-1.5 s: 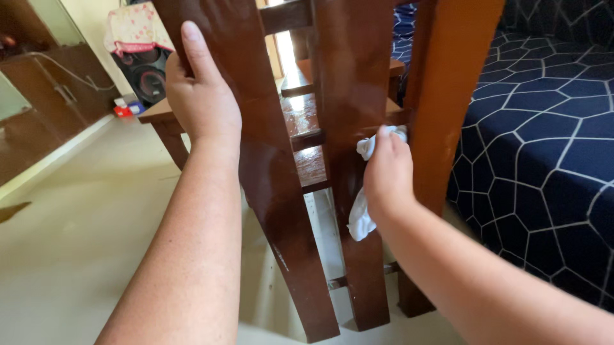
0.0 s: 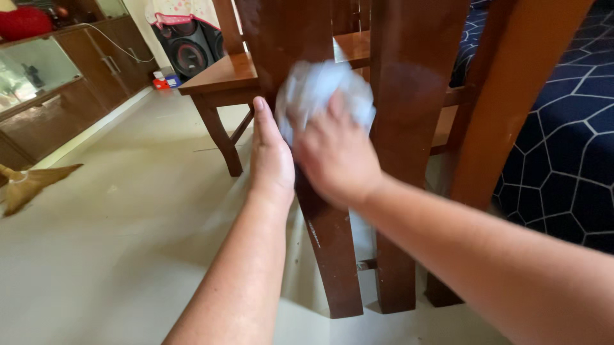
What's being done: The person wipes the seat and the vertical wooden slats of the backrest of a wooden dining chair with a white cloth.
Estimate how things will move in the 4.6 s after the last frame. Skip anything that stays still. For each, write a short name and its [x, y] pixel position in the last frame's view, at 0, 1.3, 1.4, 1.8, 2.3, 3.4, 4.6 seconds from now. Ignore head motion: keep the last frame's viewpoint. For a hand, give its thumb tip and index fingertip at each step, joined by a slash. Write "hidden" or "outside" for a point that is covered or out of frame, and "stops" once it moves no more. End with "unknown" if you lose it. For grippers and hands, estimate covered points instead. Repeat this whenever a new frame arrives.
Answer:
white cloth: [324, 94] [293, 151] [269, 117] [306, 187] [321, 179] [357, 171] [369, 113]
left hand: [252, 97]/[272, 91] [259, 171]/[280, 172] [275, 187]/[286, 188] [325, 231]/[324, 216] [296, 166]/[284, 151] [345, 165]/[344, 141] [371, 115]/[377, 127]
right hand: [304, 155]/[296, 131] [303, 183]/[295, 171] [285, 168]/[278, 151] [309, 219]/[290, 197] [380, 187]/[369, 190] [417, 274]/[410, 275] [423, 283]/[414, 286]

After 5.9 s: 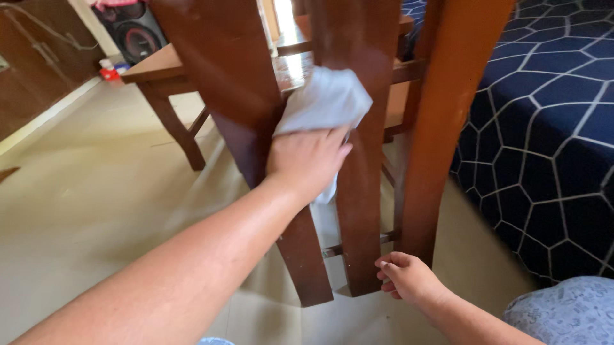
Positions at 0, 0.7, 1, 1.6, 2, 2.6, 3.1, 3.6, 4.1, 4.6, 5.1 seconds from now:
white cloth: [324, 107] [354, 109] [357, 84] [355, 76] [392, 87] [392, 75] [394, 71] [399, 93] [413, 108] [423, 179] [453, 160]
left hand: [348, 147]/[346, 126] [358, 156]/[352, 149] [364, 130]/[361, 117] [365, 124]/[366, 108] [391, 132]/[411, 104] [395, 121]/[404, 83] [406, 109]/[413, 87] [439, 115]/[433, 87] [418, 126]/[405, 89] [412, 174]/[423, 171] [326, 172]/[332, 162]
right hand: [386, 264]/[378, 266] [391, 264]/[382, 267] [396, 264]/[387, 266] [400, 260]/[389, 264] [399, 261]/[390, 266] [399, 262]/[390, 264] [395, 262]/[386, 266] [396, 260]/[388, 262] [390, 264]/[382, 265] [432, 152]/[419, 154] [439, 118]/[426, 127]

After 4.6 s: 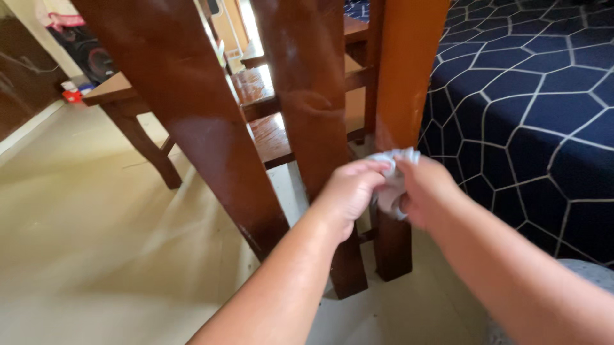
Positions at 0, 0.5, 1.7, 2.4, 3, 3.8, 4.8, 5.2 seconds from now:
white cloth: [393, 177] [421, 156] [348, 181] [350, 178] [359, 176] [368, 212] [344, 205] [363, 193]
left hand: [381, 173]/[392, 169] [300, 179]/[306, 169] [218, 139]/[201, 136] [216, 145]/[198, 143] [216, 142]/[199, 141] [221, 142]/[202, 137] [338, 198]/[344, 181] [262, 174]/[253, 167]
right hand: [399, 151]/[388, 153] [403, 118]/[394, 127] [346, 123]/[358, 129] [352, 113]/[338, 127] [364, 139]/[367, 151] [369, 110]/[361, 125] [357, 203]/[351, 184] [377, 163]/[371, 165]

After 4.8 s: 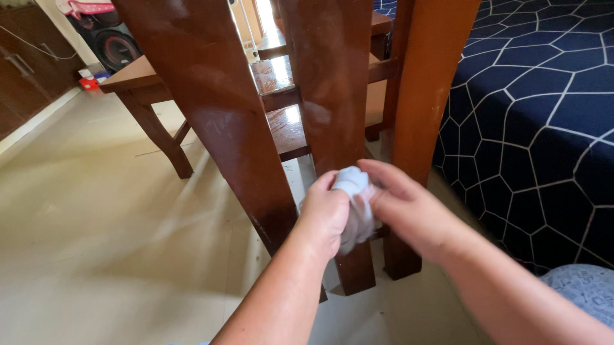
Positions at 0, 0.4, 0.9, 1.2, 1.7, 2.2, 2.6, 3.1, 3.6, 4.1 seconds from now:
white cloth: [354, 199] [373, 188] [357, 186] [360, 174] [358, 165] [366, 136] [366, 164] [378, 116] [369, 118] [365, 142]
left hand: [348, 192]/[355, 175] [273, 165]/[263, 158] [243, 129]/[215, 134] [244, 130]/[213, 133] [242, 128]/[211, 130] [254, 150]/[214, 149] [372, 165]/[358, 143] [390, 123]/[381, 114] [397, 127]/[376, 113] [385, 153]/[377, 148]
right hand: [368, 197]/[362, 178] [388, 158]/[382, 160] [369, 146]/[359, 152] [372, 128]/[362, 135] [370, 126]/[357, 130] [372, 133]/[361, 128] [369, 147]/[356, 145] [445, 168]/[421, 174] [421, 208]/[408, 211] [423, 206]/[410, 208]

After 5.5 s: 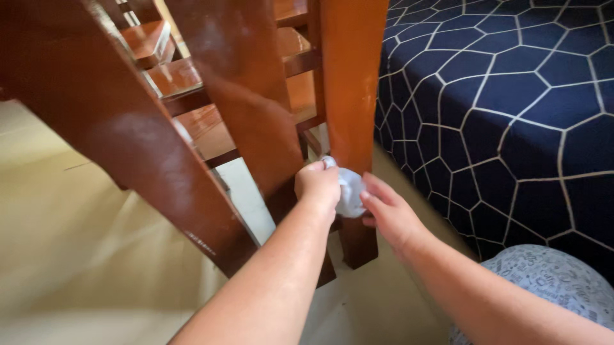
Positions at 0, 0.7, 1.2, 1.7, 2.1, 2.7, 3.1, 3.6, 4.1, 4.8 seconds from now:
white cloth: [347, 190] [310, 131] [310, 129] [315, 138] [230, 116] [254, 68] [255, 110] [297, 158] [308, 170] [267, 196]
left hand: [329, 161]/[331, 163] [168, 201]/[173, 200] [81, 144]/[113, 134] [94, 127]/[128, 141] [95, 125]/[129, 139] [103, 125]/[137, 141] [103, 126]/[136, 143] [105, 128]/[139, 141] [115, 134]/[129, 139] [256, 204]/[266, 196]
right hand: [363, 194]/[358, 184] [261, 143]/[279, 99] [246, 155]/[269, 101] [259, 148]/[303, 109] [245, 121]/[230, 61] [248, 128]/[221, 77] [244, 164]/[226, 107] [243, 172]/[274, 119] [296, 182]/[312, 156] [303, 220]/[298, 217]

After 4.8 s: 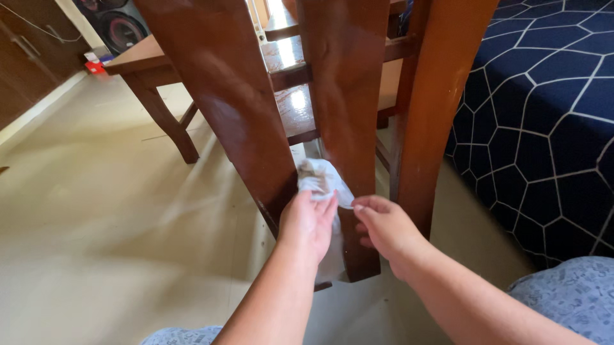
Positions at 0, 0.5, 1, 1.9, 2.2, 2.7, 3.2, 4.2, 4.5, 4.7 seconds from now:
white cloth: [321, 181] [303, 156] [301, 152] [296, 157] [302, 186] [359, 201] [307, 202] [301, 186] [308, 212] [303, 194]
left hand: [310, 187]/[319, 181] [309, 163]/[314, 159] [316, 156]/[305, 146] [309, 173]/[314, 173] [314, 202]/[315, 203] [345, 208]/[353, 211] [232, 186]/[232, 190] [215, 156]/[217, 151] [272, 187]/[240, 167] [288, 183]/[274, 155]
right hand: [357, 208]/[350, 206] [374, 234]/[364, 234] [378, 238]/[368, 238] [374, 246]/[365, 246] [376, 246]/[367, 246] [373, 233]/[375, 214] [313, 167]/[309, 169] [299, 192]/[297, 195] [283, 164]/[285, 151] [278, 156]/[283, 139]

